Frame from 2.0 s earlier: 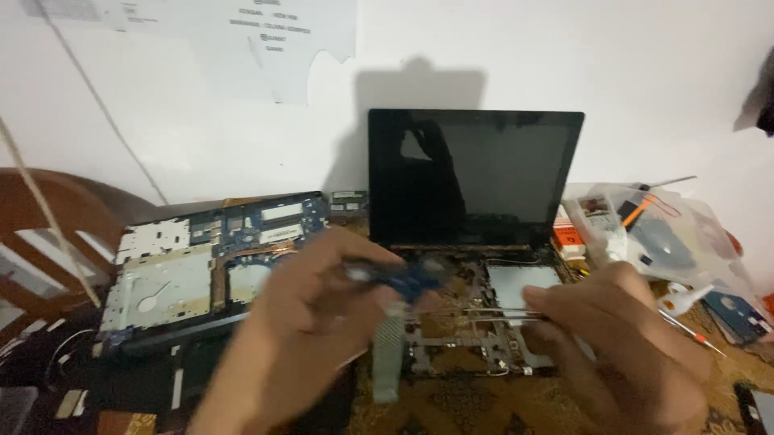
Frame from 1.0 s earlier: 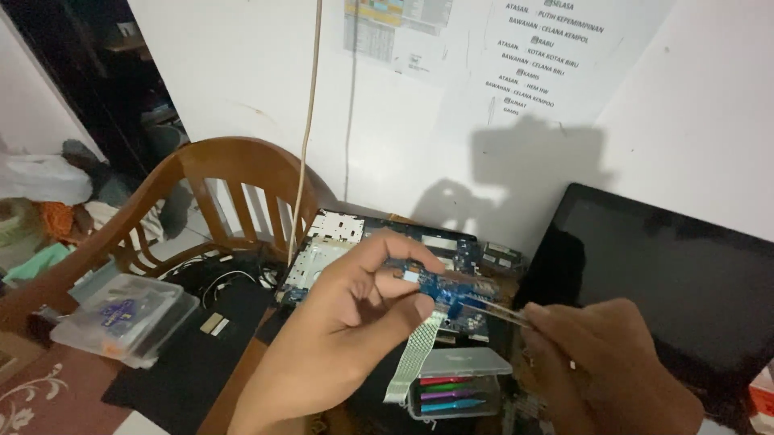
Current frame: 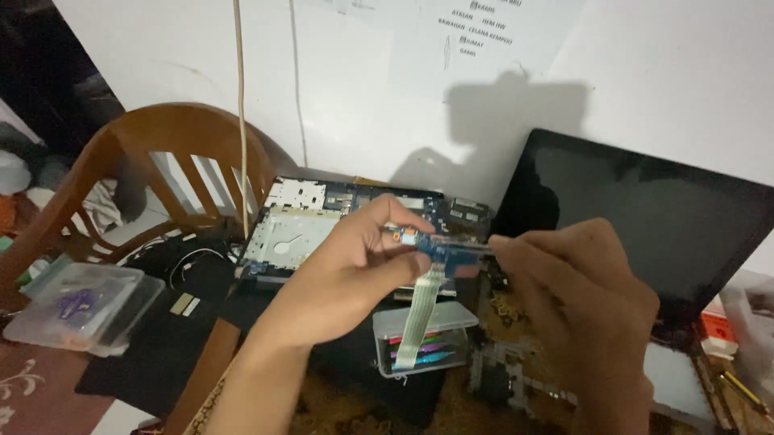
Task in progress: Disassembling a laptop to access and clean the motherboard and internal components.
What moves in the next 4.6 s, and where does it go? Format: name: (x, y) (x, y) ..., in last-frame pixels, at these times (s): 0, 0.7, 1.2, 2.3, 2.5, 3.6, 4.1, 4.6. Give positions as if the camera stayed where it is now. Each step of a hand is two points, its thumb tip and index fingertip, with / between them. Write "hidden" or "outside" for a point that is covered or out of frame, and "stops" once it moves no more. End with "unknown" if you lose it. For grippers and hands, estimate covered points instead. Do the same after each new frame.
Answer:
small blue circuit board with ribbon cable: (443, 251) (444, 243) (444, 241) (443, 246) (446, 250) (447, 267) (449, 278) (455, 295)
metal tweezers: (481, 249) (480, 238) (480, 236) (483, 246) (490, 251) (494, 265) (500, 278) (556, 301)
left hand: (427, 257)/(434, 237) (429, 246)/(439, 228) (428, 243)/(438, 231) (423, 247)/(438, 230) (426, 253)/(441, 236) (426, 261)/(442, 251) (425, 272)/(446, 258) (432, 292)/(442, 275)
right hand: (507, 259)/(499, 243) (502, 248)/(495, 239) (505, 250)/(497, 237) (505, 246)/(502, 244) (518, 249)/(509, 255) (514, 280)/(513, 273) (515, 321)/(519, 275) (610, 290)/(579, 289)

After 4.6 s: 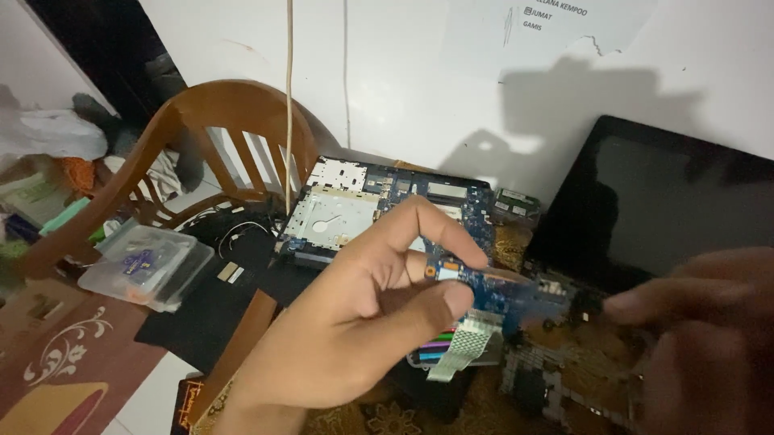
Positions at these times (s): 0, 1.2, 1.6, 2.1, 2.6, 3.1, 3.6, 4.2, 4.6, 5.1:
small blue circuit board with ribbon cable: (496, 294) (488, 269) (496, 283) (518, 300) (517, 305) (501, 268) (498, 267) (497, 271) (496, 282) (498, 281)
metal tweezers: (611, 312) (595, 308) (610, 305) (631, 302) (642, 302) (602, 299) (532, 292) (545, 288) stops
left hand: (470, 288)/(483, 270) (463, 265)/(471, 250) (476, 281)/(487, 265) (498, 297)/(506, 279) (497, 298)/(506, 282) (478, 267)/(485, 252) (476, 269)/(483, 252) (475, 272)/(484, 257) stops
right hand: (682, 307)/(640, 302) (659, 339)/(669, 326) (499, 311)/(551, 273) (502, 313)/(555, 278) (521, 323)/(558, 277) (614, 317)/(631, 296) (553, 336)/(525, 317) (568, 322)/(550, 301) (562, 352)/(544, 293) (569, 352)/(554, 297)

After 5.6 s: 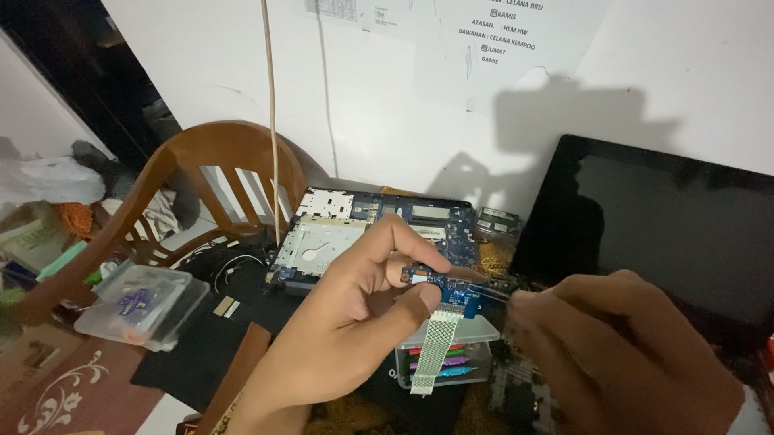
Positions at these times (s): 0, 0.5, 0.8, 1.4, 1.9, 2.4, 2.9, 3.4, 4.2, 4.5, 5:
small blue circuit board with ribbon cable: (456, 292) (456, 292) (458, 295) (458, 296) (460, 297) (460, 297) (462, 299) (465, 300) (465, 305) stops
metal tweezers: (501, 296) (499, 297) (496, 299) (494, 298) (497, 298) (494, 295) (493, 297) (481, 298) stops
left hand: (437, 285)/(445, 276) (435, 286)/(444, 275) (439, 290)/(449, 278) (440, 293)/(450, 278) (447, 302)/(454, 276) (446, 301)/(453, 276) (448, 304)/(455, 279) (449, 308)/(457, 281) (450, 312)/(460, 286) stops
right hand: (522, 347)/(517, 296) (527, 345)/(509, 305) (525, 347)/(509, 303) (524, 336)/(514, 294) (521, 350)/(505, 299) (515, 349)/(499, 299) (518, 330)/(514, 291) (512, 351)/(492, 293) (507, 337)/(510, 293) (514, 334)/(514, 289) (503, 343)/(495, 298)

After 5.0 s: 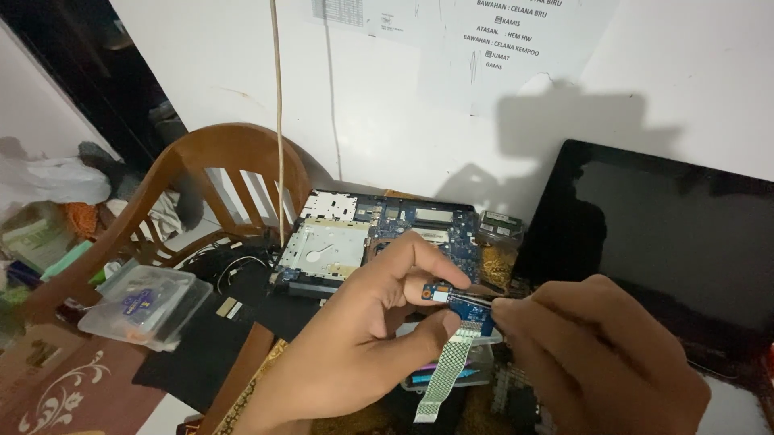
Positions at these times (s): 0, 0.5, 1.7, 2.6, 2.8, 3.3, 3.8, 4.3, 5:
small blue circuit board with ribbon cable: (473, 307) (471, 306) (469, 305) (468, 308) (469, 308) (465, 298) (467, 299) (467, 299) (459, 289)
metal tweezers: (486, 303) (496, 301) (498, 301) (495, 302) (496, 303) (499, 302) (500, 300) (501, 300) (555, 301)
left hand: (458, 313)/(467, 289) (456, 312)/(465, 288) (454, 311)/(464, 286) (453, 313)/(463, 286) (453, 312)/(462, 289) (448, 303)/(454, 278) (449, 304)/(456, 282) (449, 305)/(455, 281) (442, 293)/(449, 272)
right hand: (507, 342)/(500, 298) (516, 356)/(505, 300) (519, 359)/(501, 298) (529, 332)/(521, 288) (520, 335)/(512, 297) (520, 364)/(505, 298) (520, 347)/(505, 299) (519, 344)/(514, 300) (571, 325)/(572, 299)

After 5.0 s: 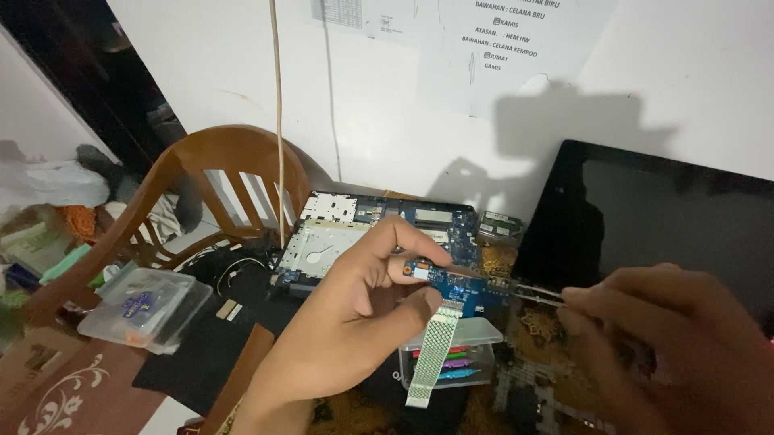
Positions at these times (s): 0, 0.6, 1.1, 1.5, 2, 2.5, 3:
small blue circuit board with ribbon cable: (457, 286) (451, 284) (458, 289) (447, 305) (452, 309) stops
metal tweezers: (551, 297) (528, 304) (568, 327) (594, 367) (603, 395) (594, 371) (593, 369)
left hand: (440, 290)/(447, 270) (435, 282)/(445, 265) (440, 286)/(446, 269) (452, 307)/(468, 293) (456, 313)/(467, 304) (461, 306)/(474, 289) (466, 305)/(481, 282)
right hand: (568, 321)/(568, 295) (562, 355)/(533, 302) (504, 313)/(512, 264) (499, 323)/(499, 291) (501, 326)/(493, 311) (499, 318)/(505, 311) (501, 306)/(500, 314)

